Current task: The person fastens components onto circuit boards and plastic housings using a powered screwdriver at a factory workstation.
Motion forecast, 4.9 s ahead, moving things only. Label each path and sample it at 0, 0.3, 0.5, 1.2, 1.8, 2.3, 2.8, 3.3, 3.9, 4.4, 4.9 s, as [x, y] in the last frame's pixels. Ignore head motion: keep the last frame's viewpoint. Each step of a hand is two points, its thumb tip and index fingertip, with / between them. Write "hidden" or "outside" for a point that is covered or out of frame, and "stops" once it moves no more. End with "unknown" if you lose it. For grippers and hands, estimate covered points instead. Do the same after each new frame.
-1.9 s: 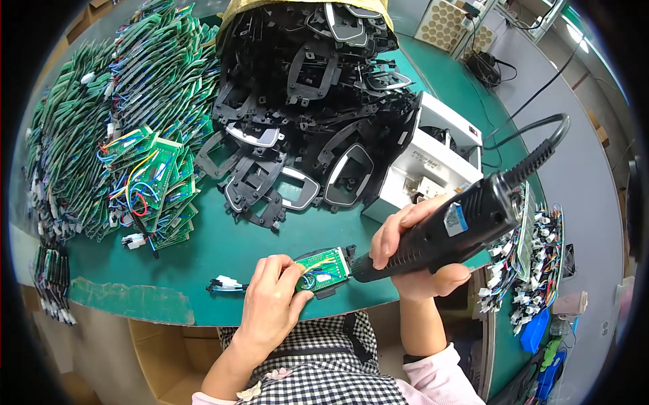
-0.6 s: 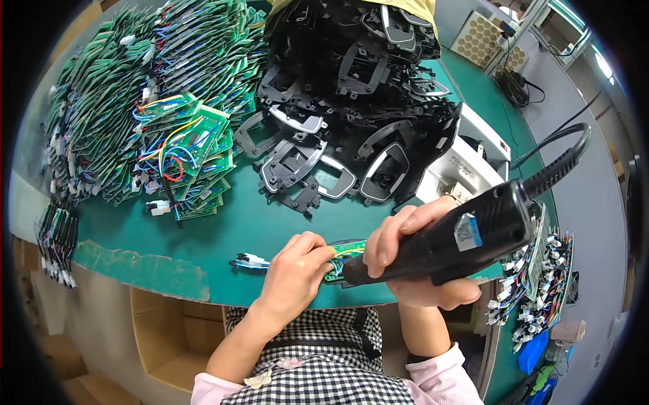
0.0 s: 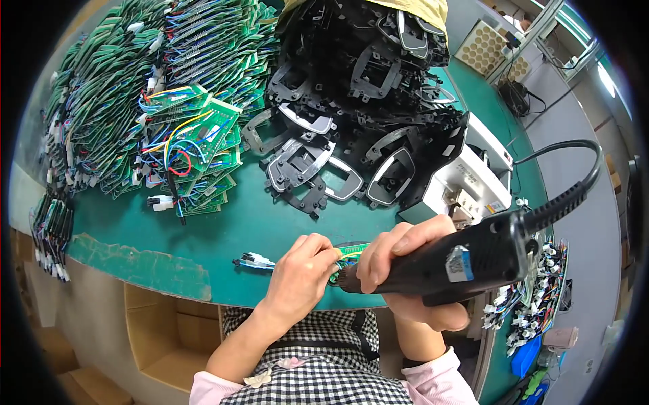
black electric screwdriver: [446, 263] [415, 314] [380, 319] [523, 203] [439, 196] [419, 196] [410, 190] [511, 220] [491, 213] [495, 242] [505, 249]
wired green circuit board on black housing: [343, 261] [348, 254] [356, 249] [355, 263] [355, 269] [352, 271] [358, 271] [34, 219] [50, 212] [55, 198] hidden
left hand: [334, 266]/[335, 258] [332, 265]/[336, 255] [333, 270]/[339, 256] [334, 286]/[339, 263] [340, 288]/[347, 268] [347, 298]/[357, 279] [353, 301]/[363, 282] [41, 235]/[38, 219] [51, 223]/[47, 209] [53, 215]/[49, 202] [58, 187]/[51, 176]
right hand: [464, 341]/[401, 244] [357, 322]/[354, 284] [338, 346]/[323, 290] [556, 242]/[494, 180] [457, 249]/[389, 184] [417, 237]/[367, 199] [421, 219]/[386, 179] [545, 251]/[497, 196] [522, 246]/[468, 188] [523, 257]/[479, 209] [537, 278]/[491, 237]

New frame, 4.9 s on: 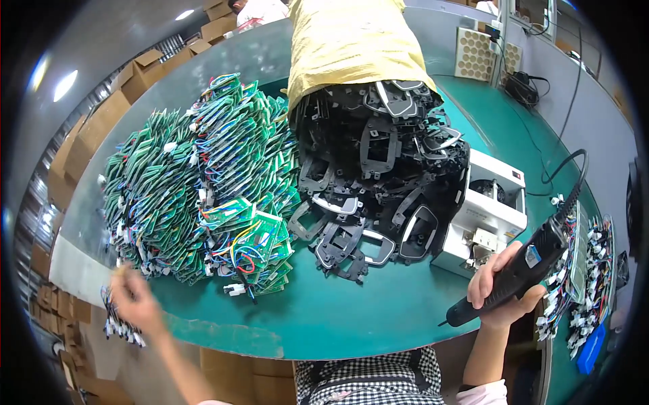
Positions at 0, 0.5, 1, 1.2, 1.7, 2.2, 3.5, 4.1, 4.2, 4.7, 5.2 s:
black electric screwdriver: [515, 273] [514, 274] [522, 268] [513, 267] [556, 253] [545, 211] [430, 255] [543, 203] [524, 223] [482, 281] [452, 281]
green circuit board with colored wires: [259, 240] [259, 240] [259, 240] [259, 240] [267, 237] [309, 303] [378, 315] [402, 308] [397, 307] [398, 307] [393, 312]
black plastic housing frame: [338, 244] [350, 267] [364, 293] [370, 303] [377, 320] [377, 320] [380, 319] [403, 311] [398, 310] [399, 311] [395, 316]
left hand: [140, 276]/[132, 267] [349, 244]/[345, 240] [350, 225]/[351, 214] [367, 293]/[377, 272] [275, 259]/[248, 242] [306, 336]/[294, 315] [374, 337]/[365, 314] [387, 329]/[382, 304] stops
right hand: [547, 292]/[504, 264] [546, 283]/[506, 262] [549, 279]/[507, 252] [547, 269]/[510, 250] [586, 264]/[550, 229] [571, 237]/[528, 191] [442, 290]/[394, 257] [560, 232]/[515, 192] [553, 250]/[500, 212] [500, 322]/[447, 274] [467, 331]/[425, 290]

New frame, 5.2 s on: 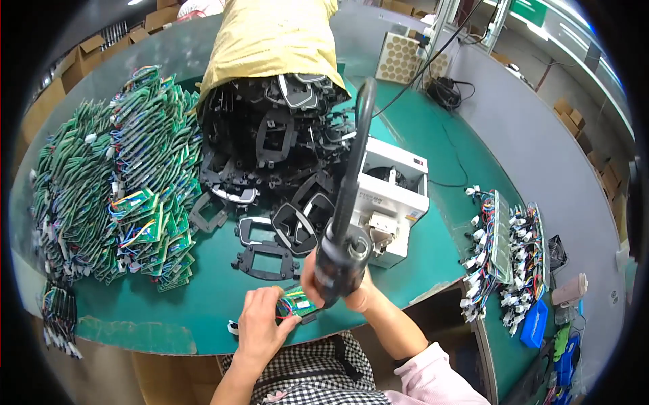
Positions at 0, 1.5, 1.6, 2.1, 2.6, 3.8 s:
black electric screwdriver: [340, 263] [424, 230] [453, 204] [347, 277] [329, 322] [418, 197]
left hand: [294, 320]/[281, 296] [285, 311]/[287, 304] [285, 311]/[287, 304] [285, 309]/[288, 300] [284, 309]/[286, 302] [291, 323]/[287, 309]
right hand: [359, 314]/[317, 275] [449, 282]/[398, 208] [480, 239]/[429, 180] [387, 325]/[322, 265] [304, 339]/[292, 308] [445, 219]/[391, 188]

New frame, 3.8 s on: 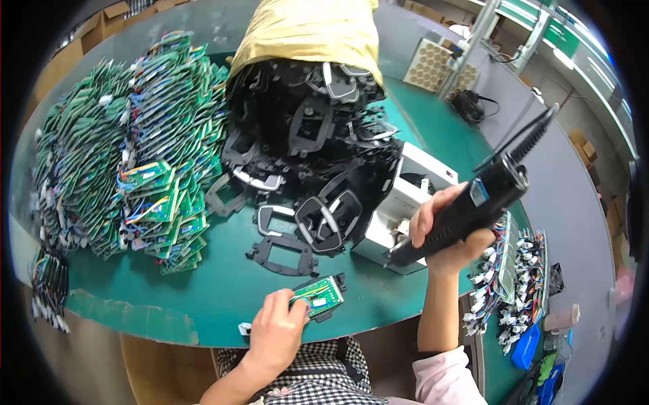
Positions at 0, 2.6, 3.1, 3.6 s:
black electric screwdriver: [464, 215] hidden hidden [406, 262]
green circuit board with colored wires: [318, 297] [39, 260] [43, 260] [50, 260]
black plastic housing frame: [320, 301] [41, 263] [45, 263] [51, 264]
left hand: [303, 321]/[302, 307] [37, 266]/[36, 259] [52, 263]/[41, 259] [53, 268]/[44, 261]

